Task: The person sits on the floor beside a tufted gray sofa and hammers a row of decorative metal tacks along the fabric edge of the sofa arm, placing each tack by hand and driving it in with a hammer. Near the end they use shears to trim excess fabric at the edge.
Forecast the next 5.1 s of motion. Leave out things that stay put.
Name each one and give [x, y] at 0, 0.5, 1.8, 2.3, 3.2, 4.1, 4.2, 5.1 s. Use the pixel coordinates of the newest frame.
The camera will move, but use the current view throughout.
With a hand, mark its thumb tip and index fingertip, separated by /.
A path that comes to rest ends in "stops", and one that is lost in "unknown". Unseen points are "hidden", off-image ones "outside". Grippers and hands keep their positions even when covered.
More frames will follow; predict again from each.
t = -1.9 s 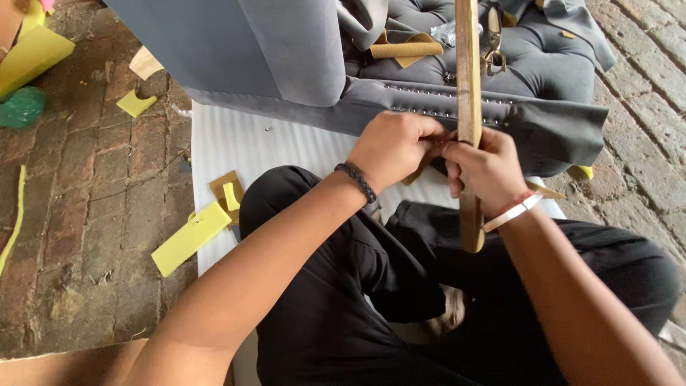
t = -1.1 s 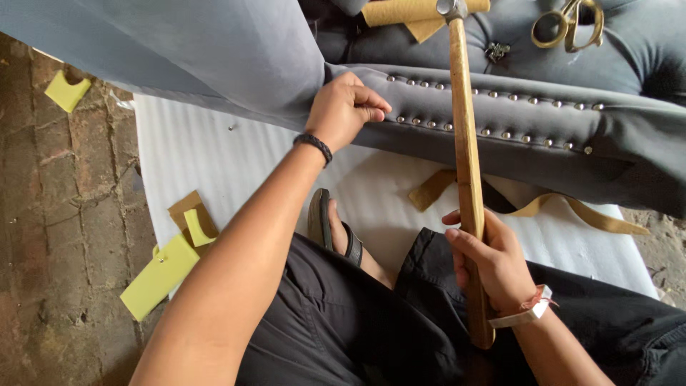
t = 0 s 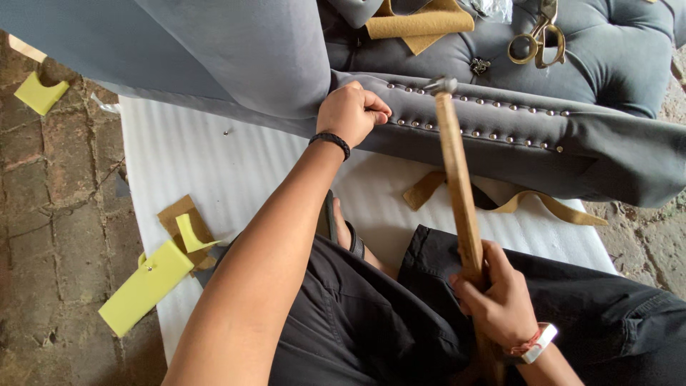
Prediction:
wooden-handled hammer: [462, 204] [455, 206] [448, 209] [456, 201] [457, 210] [467, 192] [464, 198] [483, 184]
left hand: [385, 117]/[386, 112] [386, 114]/[388, 110] [389, 117]/[386, 112] [387, 116]/[384, 113] [381, 113]/[385, 113] [365, 105]/[376, 101] stops
right hand: [456, 279]/[461, 250] [453, 268]/[464, 236] [451, 250]/[454, 222] [456, 237]/[460, 209] [454, 237]/[461, 216] [461, 235]/[470, 218] [460, 233]/[473, 216] [482, 229]/[496, 220]

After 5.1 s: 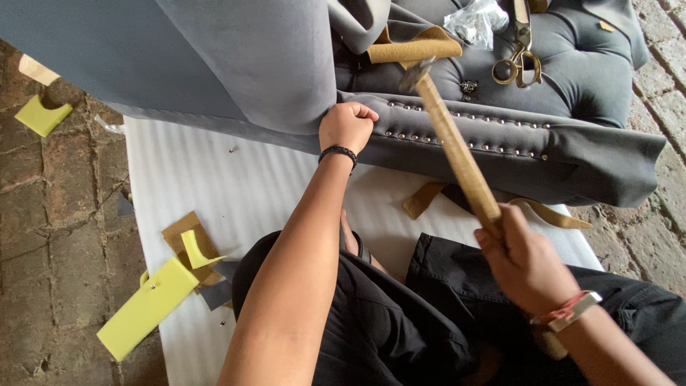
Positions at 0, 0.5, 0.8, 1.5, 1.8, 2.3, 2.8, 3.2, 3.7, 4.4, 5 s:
wooden-handled hammer: [477, 193] [479, 199] [472, 185] [531, 127] [524, 114] [527, 138] [477, 141] [463, 154] [454, 168] [461, 178] [457, 179]
silver dome-headed tack: hidden hidden hidden hidden [515, 141] [531, 182] [485, 185] [359, 127] [371, 128] stops
left hand: [364, 123]/[374, 119] [358, 126]/[369, 124] [356, 122]/[361, 125] [435, 100]/[436, 100] [456, 156]/[453, 149] [468, 188]/[467, 178] [442, 189]/[448, 183] [349, 126]/[347, 123] [358, 130]/[354, 128] [362, 132]/[361, 130] [363, 132]/[360, 131]
right hand: [479, 235]/[491, 227] [509, 209]/[513, 199] [505, 208]/[515, 203] [510, 171]/[506, 170] [488, 167]/[483, 166] [478, 182]/[475, 184] [459, 183]/[456, 187] [451, 193]/[450, 180] [469, 188]/[465, 189] [470, 195]/[475, 193] [469, 194]/[477, 194]

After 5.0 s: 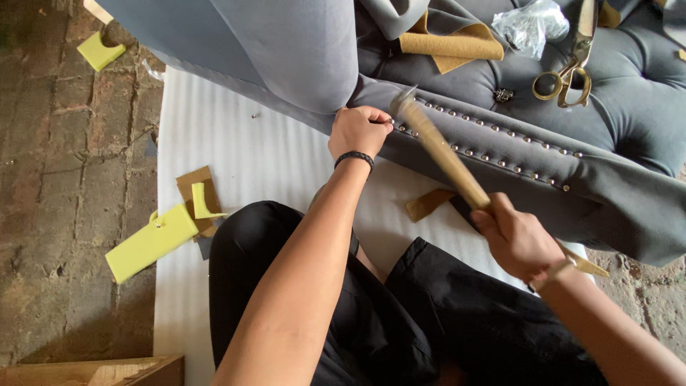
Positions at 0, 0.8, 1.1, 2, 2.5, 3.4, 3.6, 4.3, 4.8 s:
wooden-handled hammer: [473, 193] [486, 179] [477, 190] [476, 189] [566, 141] [531, 147] [504, 152] [471, 162] [463, 177]
silver dome-headed tack: hidden hidden hidden hidden hidden [467, 155] [466, 186] [446, 185] [357, 115]
left hand: [388, 124]/[385, 123] [357, 136]/[374, 102] [360, 135]/[375, 101] [364, 129]/[374, 98] [475, 101]/[480, 90] [464, 152]/[462, 147] [467, 189]/[464, 180] [430, 185]/[437, 181] [365, 115]/[364, 112]
right hand: [481, 211]/[491, 213] [490, 209]/[501, 205] [485, 212]/[505, 211] [476, 209]/[494, 213] [526, 171]/[525, 176] [499, 170]/[495, 180] [474, 184]/[472, 190] [449, 187]/[449, 193] [444, 197]/[445, 201]

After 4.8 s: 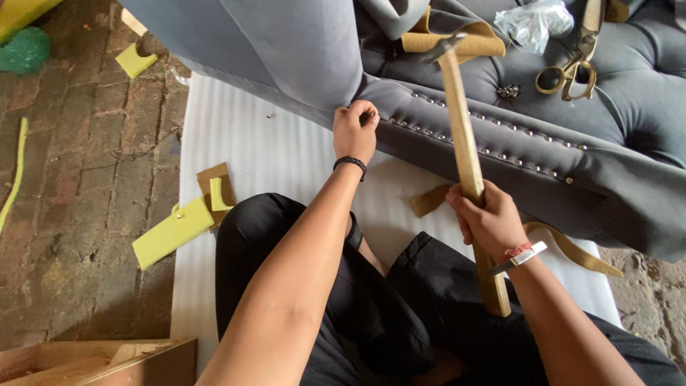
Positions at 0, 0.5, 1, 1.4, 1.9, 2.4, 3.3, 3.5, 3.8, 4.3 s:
wooden-handled hammer: [469, 174] [459, 186] [472, 190] [469, 187] [468, 187] [467, 186] [487, 177] [486, 184] [482, 188] [491, 167]
silver dome-headed tack: [367, 115] [383, 112] stops
left hand: [375, 116]/[374, 112] [379, 118]/[382, 119] [387, 119]/[388, 115] [387, 120]/[388, 117] [385, 121]/[385, 116] [382, 123]/[381, 116] stops
right hand: [450, 194]/[452, 198] [464, 201]/[462, 201] [476, 205]/[488, 210] [478, 202]/[487, 210] [471, 206]/[486, 212] [471, 205]/[486, 213] [484, 197]/[492, 211] [483, 200]/[499, 211] [482, 205]/[499, 212] [490, 194]/[501, 197]

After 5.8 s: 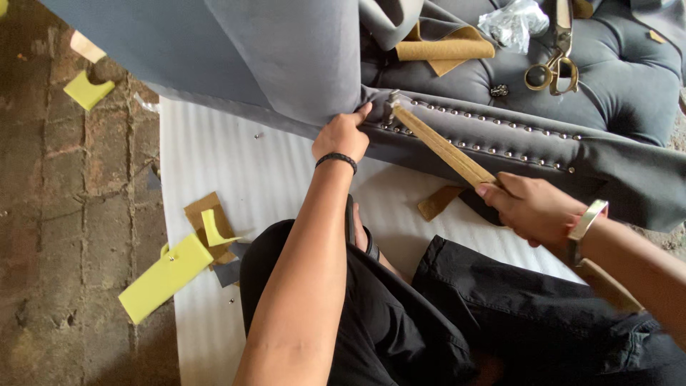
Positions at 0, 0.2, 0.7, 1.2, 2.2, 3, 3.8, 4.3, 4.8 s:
wooden-handled hammer: [495, 188] [502, 159] [550, 136] [531, 142] [503, 141] [476, 162] [459, 185] stops
silver dome-headed tack: hidden hidden hidden [469, 91] [474, 171] [353, 123] [361, 122] [371, 120] [370, 120]
left hand: [356, 128]/[367, 107] [350, 140]/[368, 95] [464, 93]/[466, 86] [460, 86]/[456, 84] [460, 171]/[463, 166] [353, 121]/[350, 121] [356, 123]/[356, 122] [367, 121]/[367, 118] [367, 120]/[366, 119]
right hand: [475, 187]/[503, 211] [500, 171]/[494, 187] [518, 155]/[517, 158] [506, 154]/[503, 159] [474, 167]/[473, 172] [455, 183]/[459, 191] [458, 199]/[460, 205] [458, 198]/[464, 198] [460, 195]/[466, 200]

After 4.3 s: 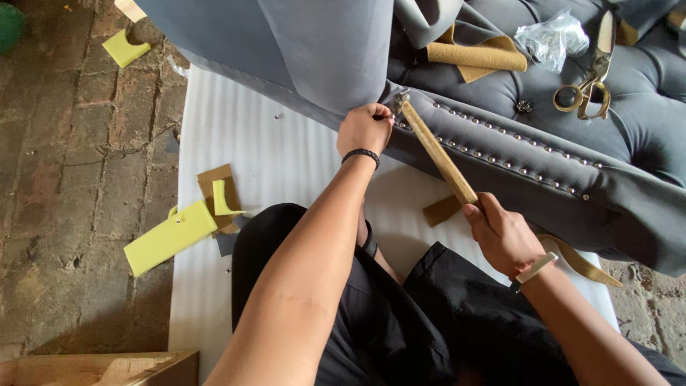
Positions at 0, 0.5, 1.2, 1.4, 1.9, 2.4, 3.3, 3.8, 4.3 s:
wooden-handled hammer: [467, 197] [470, 194] [469, 198] [473, 198] [478, 186] [481, 198] [525, 164] [557, 159] [543, 155]
left hand: [388, 119]/[390, 116] [389, 118]/[388, 116] [375, 131]/[384, 110] [369, 135]/[386, 107] [349, 137]/[364, 121] [354, 131]/[367, 114] [394, 127]/[398, 126] [489, 101]/[495, 96] [492, 86]/[487, 85]
right hand: [467, 210]/[473, 212] [469, 208]/[475, 214] [467, 212]/[478, 208] [470, 210]/[481, 203] [476, 208]/[485, 206] [476, 207]/[480, 218] [519, 180]/[512, 192] [528, 168]/[527, 173] [514, 169]/[512, 176]

